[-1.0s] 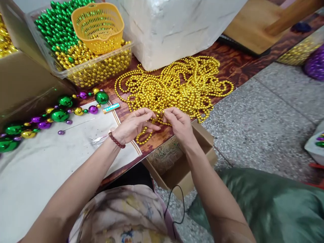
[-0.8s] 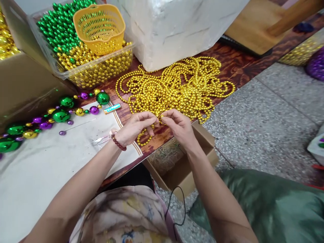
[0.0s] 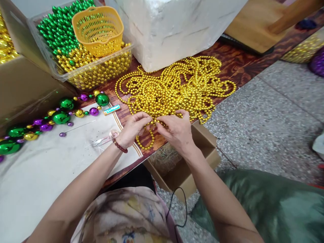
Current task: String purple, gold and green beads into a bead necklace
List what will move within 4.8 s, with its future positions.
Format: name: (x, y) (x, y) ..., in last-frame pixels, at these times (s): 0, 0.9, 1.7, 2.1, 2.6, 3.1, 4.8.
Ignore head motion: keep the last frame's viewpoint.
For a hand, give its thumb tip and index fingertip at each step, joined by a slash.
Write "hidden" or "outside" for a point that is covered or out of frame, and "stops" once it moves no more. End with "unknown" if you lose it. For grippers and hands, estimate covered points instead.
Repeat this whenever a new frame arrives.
orange plastic basket: (98, 30) (98, 30) (95, 40) (93, 45) (118, 121) stops
long gold bead strand: (176, 90) (170, 91) (155, 91) (155, 91) (155, 91) (165, 81) (166, 97)
bunch of small gold beads: (145, 138) (138, 142) (124, 146) (123, 149) (124, 155) (89, 167) (130, 152)
left hand: (153, 118)/(151, 122) (137, 125)/(135, 131) (120, 133)/(122, 140) (120, 143)/(122, 151) (126, 153)/(127, 162) (114, 127)/(110, 142) (116, 105)/(122, 108)

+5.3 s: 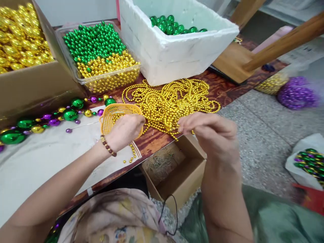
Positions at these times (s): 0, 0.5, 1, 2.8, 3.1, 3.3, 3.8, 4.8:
long gold bead strand: (171, 103) (174, 106) (178, 105) (182, 105) (186, 104) (184, 104) (183, 104) (179, 103)
left hand: (144, 124)/(146, 127) (166, 141)/(167, 141) (163, 142)/(164, 141) (181, 89)/(188, 84) (177, 117)/(181, 105) (179, 111)/(178, 108) (188, 89)/(189, 87) (206, 81)/(215, 72)
right hand: (196, 128)/(190, 130) (188, 175)/(183, 178) (170, 156)/(167, 159) (262, 101)/(250, 107) (305, 14)/(307, 25) outside outside (191, 75)/(196, 73)

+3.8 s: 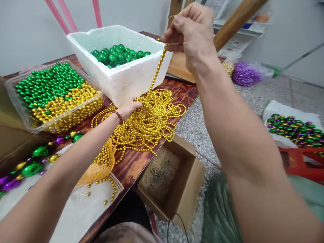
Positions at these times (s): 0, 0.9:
left hand: (144, 108)/(145, 106) (151, 101)/(155, 93)
right hand: (178, 19)/(174, 23) (142, 96)/(145, 93)

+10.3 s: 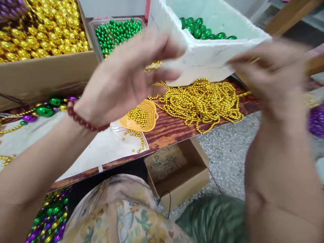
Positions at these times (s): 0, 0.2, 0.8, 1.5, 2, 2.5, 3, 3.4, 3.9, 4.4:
orange plastic basket: (139, 116) (139, 116) (135, 113) (153, 40) (147, 48) stops
small thread snips: hidden hidden hidden hidden hidden (115, 126) (150, 111) (144, 112) (145, 110) hidden
left hand: (160, 43)/(185, 59) (133, 128)/(135, 131) (126, 136)/(127, 137) (126, 122)/(129, 125) (121, 115)/(122, 117) (117, 107)/(117, 109) (117, 106)/(118, 107) (118, 105)/(118, 106) (117, 104)/(118, 105) (120, 102)/(122, 105)
right hand: (232, 70)/(218, 72) (175, 117)/(173, 120) (154, 119)/(155, 115) (163, 48)/(163, 49) (142, 94)/(142, 95) (123, 127)/(124, 125) (151, 114)/(151, 112) (147, 113)/(149, 113) (148, 112)/(148, 110) unknown

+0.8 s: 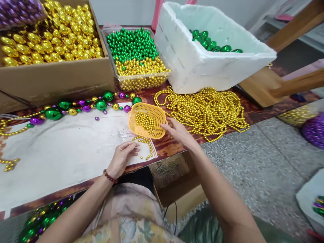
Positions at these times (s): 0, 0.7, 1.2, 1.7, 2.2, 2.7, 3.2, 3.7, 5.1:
orange plastic basket: (147, 121) (165, 51) (159, 57) stops
small thread snips: hidden hidden hidden (126, 134) (162, 119) (155, 120) (156, 118) hidden (140, 120)
bunch of small gold beads: (146, 146) (146, 146) (146, 146) (146, 146) (146, 146) (146, 146) (146, 146) (146, 146) (143, 140)
left hand: (138, 144)/(137, 145) (139, 129)/(140, 133) (133, 122)/(133, 124) (127, 113)/(126, 115) (127, 112)/(127, 113) (128, 111)/(128, 112) (127, 110)/(129, 112) (134, 110)/(136, 112) (137, 137)/(140, 138)
right hand: (163, 126)/(163, 122) (174, 58)/(173, 59) (152, 101)/(152, 103) (130, 134)/(131, 131) (161, 122)/(160, 119) (156, 120)/(158, 120) (158, 119)/(156, 117) unknown

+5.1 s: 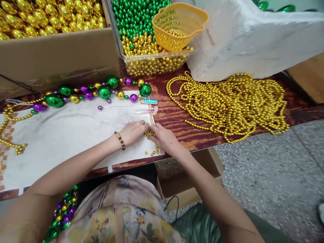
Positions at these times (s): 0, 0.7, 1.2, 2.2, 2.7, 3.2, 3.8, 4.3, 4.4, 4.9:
bunch of small gold beads: (149, 134) (153, 134) (163, 130) (151, 138) (151, 137) (151, 143) (155, 144) (155, 144) (155, 144) (153, 143)
left hand: (143, 131)/(146, 131) (151, 126)/(156, 129) (162, 120)/(168, 119) (147, 125)/(149, 128) (141, 126)/(140, 129) (142, 141)/(140, 141) (164, 41)/(160, 43) (169, 26)/(173, 24) (156, 83)/(156, 87) (139, 140)/(137, 140)
right hand: (149, 136)/(149, 131) (154, 124)/(154, 127) (163, 118)/(160, 121) unknown

